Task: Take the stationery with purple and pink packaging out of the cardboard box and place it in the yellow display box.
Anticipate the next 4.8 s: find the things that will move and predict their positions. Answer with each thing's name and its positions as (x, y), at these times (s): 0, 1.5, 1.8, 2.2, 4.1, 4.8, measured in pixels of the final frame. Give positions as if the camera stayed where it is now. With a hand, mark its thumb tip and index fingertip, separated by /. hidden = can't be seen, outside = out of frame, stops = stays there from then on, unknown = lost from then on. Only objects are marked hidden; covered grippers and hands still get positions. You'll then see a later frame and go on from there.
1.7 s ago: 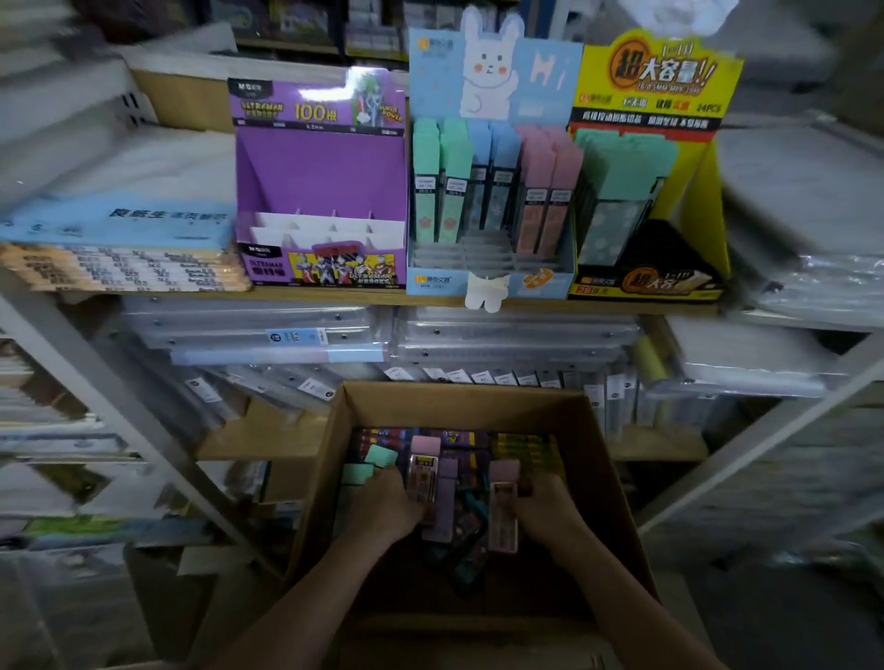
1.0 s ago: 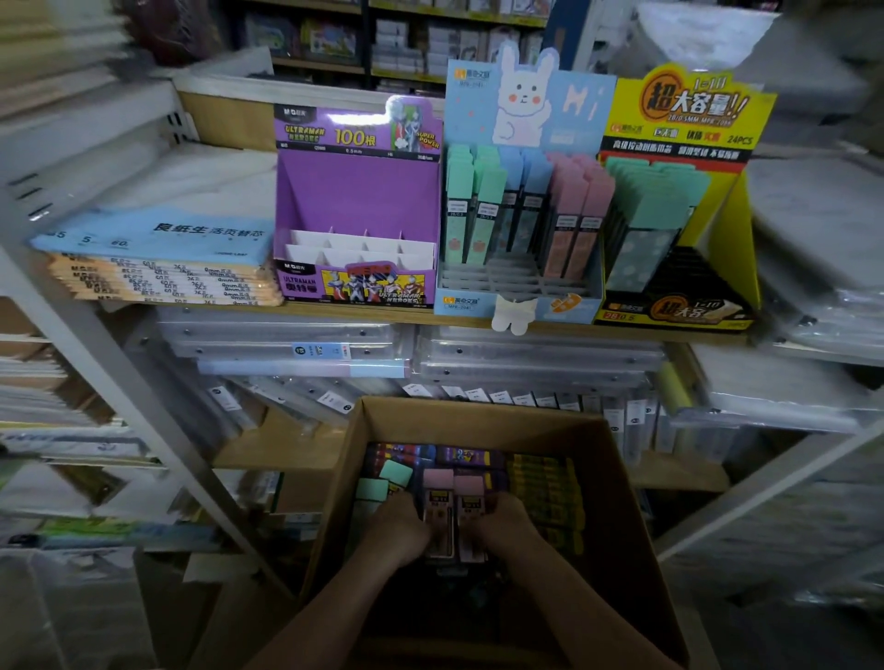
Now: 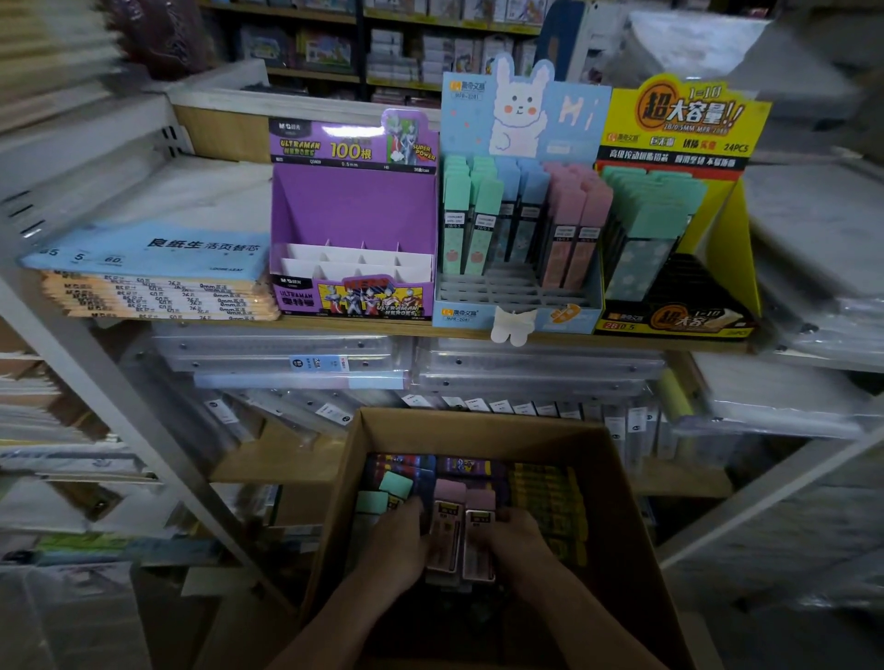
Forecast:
pink pencil lead case: (479, 536) (535, 468) (620, 434) outside (859, 185) (807, 210)
pink pencil lead case: (445, 526) (498, 461) (548, 422) (686, 369) (733, 310) (728, 306)
purple pencil lead case: hidden (469, 472) (504, 443) (609, 387) (671, 333) (666, 328)
left hand: (440, 526)/(435, 518) (508, 467)/(509, 452) (557, 439)/(543, 409) (661, 382)/(633, 343) (692, 313)/(675, 314) (686, 313)/(675, 308)
right hand: (472, 538)/(467, 529) (514, 470)/(501, 444) (560, 443)/(561, 406) (741, 375)/(750, 292) (743, 196)/(759, 169) (717, 214)/(711, 189)

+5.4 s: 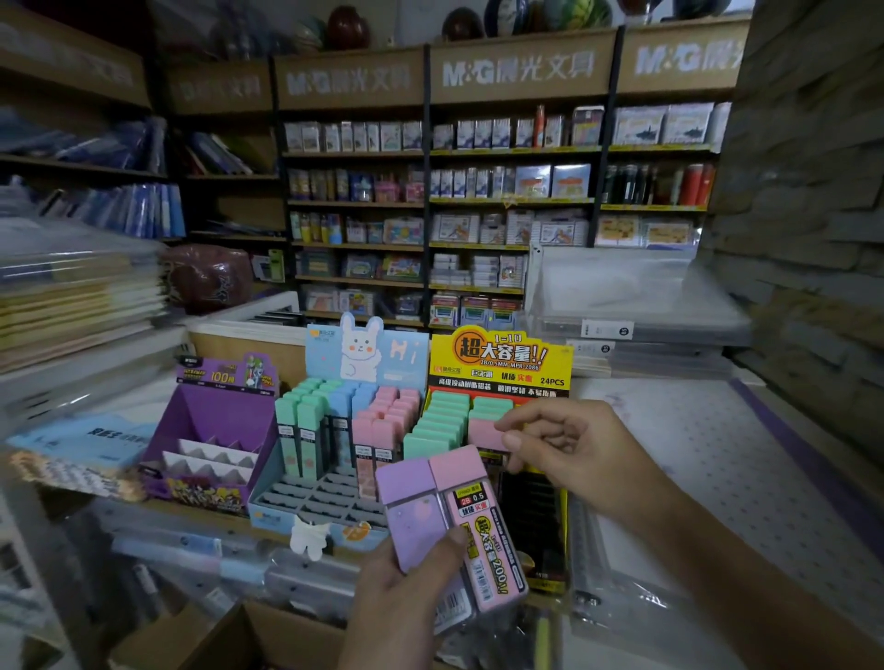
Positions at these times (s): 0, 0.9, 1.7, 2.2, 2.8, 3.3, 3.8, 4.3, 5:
pink pencil lead case: (478, 528) (505, 451) (489, 465) (485, 471) stops
purple pencil lead case: (423, 541) (385, 552) (362, 577) (378, 579) (492, 534) (515, 472) (542, 424) (540, 440) (536, 445)
purple pencil lead case: hidden (405, 497) (384, 523) (404, 546) (449, 525) (472, 535) (450, 550) (433, 553) (435, 548)
left hand: (471, 531)/(462, 503) (426, 556)/(435, 530) (408, 574)/(419, 551) (394, 567)/(430, 552) (515, 529)/(515, 512) (500, 504)/(515, 499) (456, 522)/(472, 514) (440, 527)/(450, 515) (440, 522)/(453, 512)
right hand: (501, 439)/(495, 429) (517, 424)/(526, 396) (505, 444)/(498, 418) (505, 448)/(490, 430) (502, 453)/(501, 443) (522, 419)/(522, 407) (549, 395)/(544, 378) (548, 412)/(539, 400) (553, 416)/(542, 403)

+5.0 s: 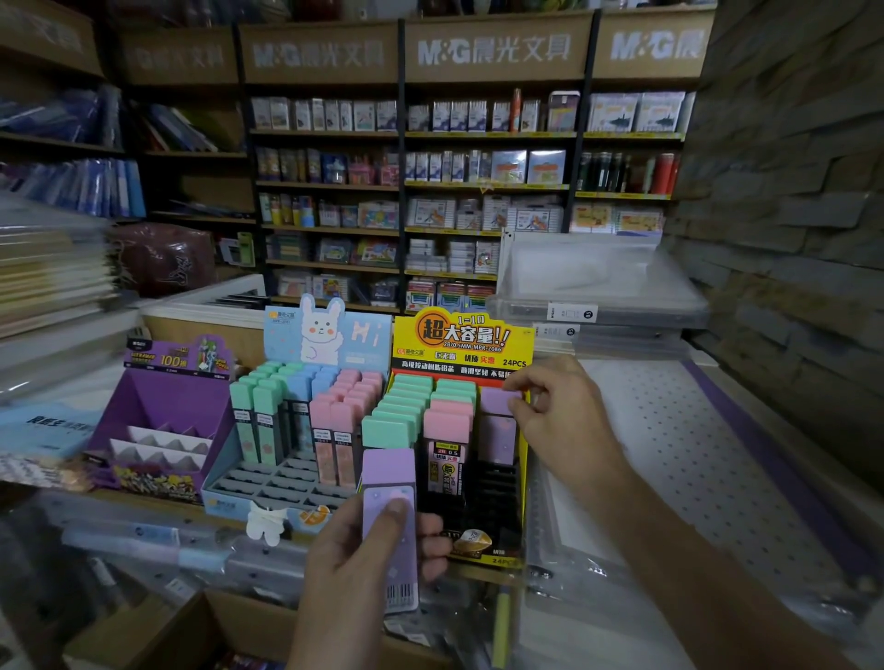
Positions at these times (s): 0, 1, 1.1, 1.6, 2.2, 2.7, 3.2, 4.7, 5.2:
purple pencil lead case: (497, 426) hidden hidden hidden (498, 390) stops
purple pencil lead case: (391, 529) (477, 431) (493, 417) (497, 417) (491, 421) (491, 425) (492, 432) (492, 422) (492, 422)
left hand: (397, 503)/(410, 493) (434, 508)/(446, 504) (419, 521)/(431, 518) (312, 507)/(318, 503) (269, 494)/(281, 495) (266, 494)/(281, 496) (273, 499)/(281, 498) outside outside
right hand: (515, 397)/(503, 384) (498, 382)/(502, 381) (509, 373)/(512, 373) (507, 382)/(508, 368) (511, 385)/(504, 376) (513, 395)/(504, 385) (511, 403)/(504, 401) outside outside

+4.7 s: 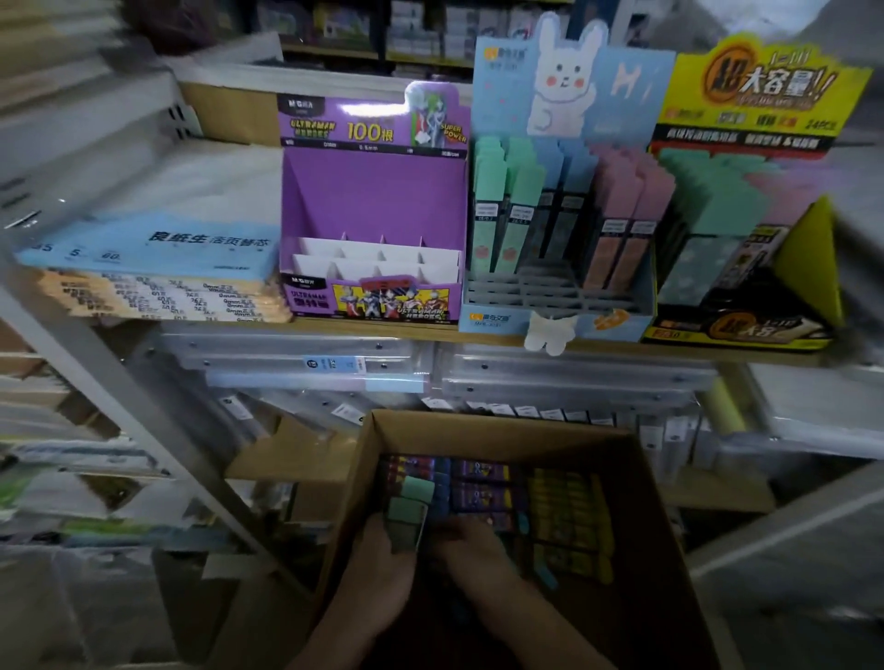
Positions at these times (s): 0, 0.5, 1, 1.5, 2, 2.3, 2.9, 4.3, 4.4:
green pencil lead case: (403, 532) (411, 541) (440, 525) (554, 461) (665, 374) (676, 345) (682, 302) (754, 234) (753, 239)
green pencil lead case: (416, 497) (414, 497) (467, 490) (670, 461) outside outside outside outside outside
left hand: (414, 537)/(406, 516) (420, 540)/(408, 527) (441, 513)/(440, 500) (567, 457)/(550, 464) (727, 365)/(712, 340) (738, 336)/(732, 312) (773, 288)/(698, 293) (798, 226)/(821, 227) (797, 233)/(813, 234)
right hand: (433, 557)/(416, 548) (401, 548)/(412, 539) (449, 528)/(446, 512) (651, 449)/(643, 458) outside outside (857, 195)/(849, 190) outside outside

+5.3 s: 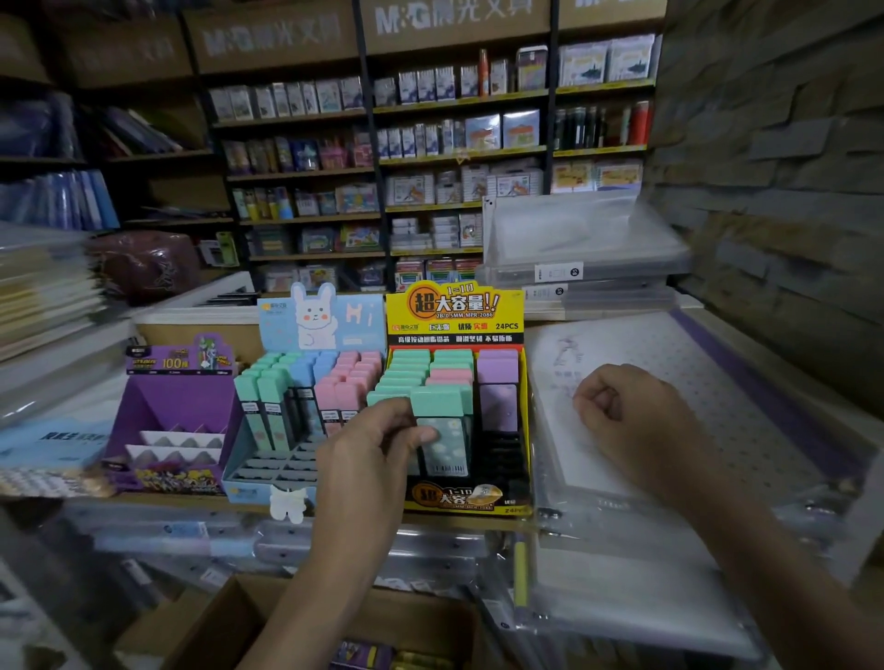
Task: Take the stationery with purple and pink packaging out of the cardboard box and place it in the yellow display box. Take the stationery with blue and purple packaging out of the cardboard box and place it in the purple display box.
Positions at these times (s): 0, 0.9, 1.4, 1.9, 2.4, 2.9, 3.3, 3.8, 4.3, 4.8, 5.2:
left hand: (429, 430)/(436, 420) (429, 388)/(409, 424) (430, 396)/(400, 434) (279, 503)/(265, 525) outside outside outside outside outside outside outside
right hand: (585, 402)/(582, 411) (585, 402)/(586, 416) (586, 403)/(587, 415) (454, 434)/(451, 423) outside outside outside outside outside outside outside

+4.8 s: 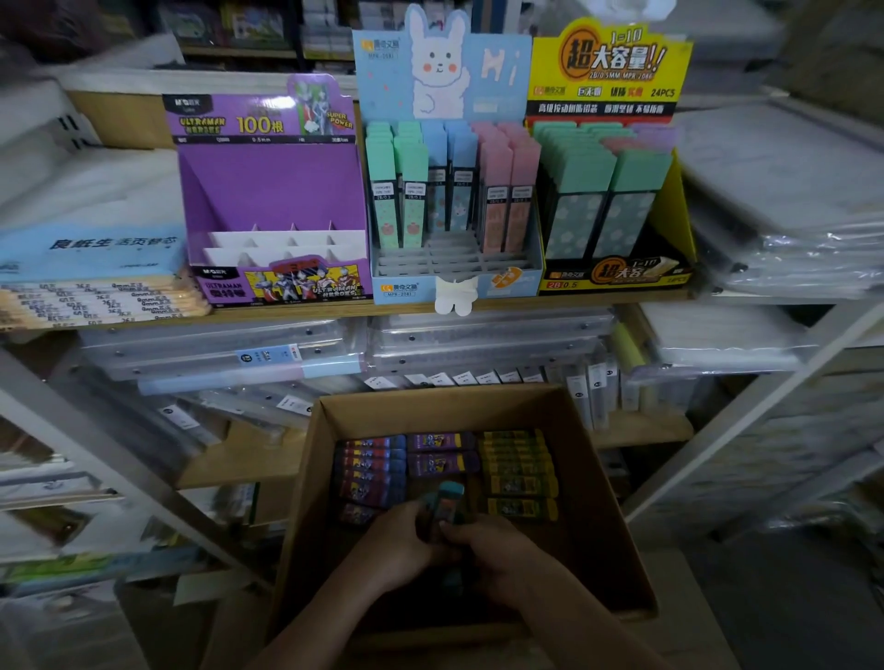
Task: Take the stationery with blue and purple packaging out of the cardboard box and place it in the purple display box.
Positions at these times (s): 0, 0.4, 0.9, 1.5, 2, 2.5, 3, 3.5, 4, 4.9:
blue pencil lead case: (446, 517) (444, 477) (442, 402) (378, 319) (292, 169) (233, 156) (227, 194) (217, 200) (199, 192) (157, 173)
blue pencil lead case: (427, 499) (421, 482) (415, 407) (295, 315) (101, 234) outside (63, 138) (14, 123) (8, 113) (13, 122)
blue pencil lead case: hidden hidden hidden (330, 341) (176, 259) (61, 143) (112, 161) (79, 158) (70, 164) (196, 125)
left hand: (470, 551)/(457, 522) (458, 519)/(442, 481) (461, 449)/(459, 411) (352, 323)/(365, 299) (161, 216)/(192, 231) (87, 145)/(70, 123) (131, 165)/(127, 158) (68, 118)/(103, 159) (40, 110)/(107, 148) (23, 101)/(82, 136)
right hand: (436, 532)/(433, 522) (435, 501)/(419, 487) (438, 413)/(421, 406) (371, 318)/(360, 340) (295, 177)/(315, 187) (243, 160)/(249, 170) (232, 200)/(237, 192) (228, 202)/(234, 189) (91, 127)/(73, 144) (207, 116)/(215, 119)

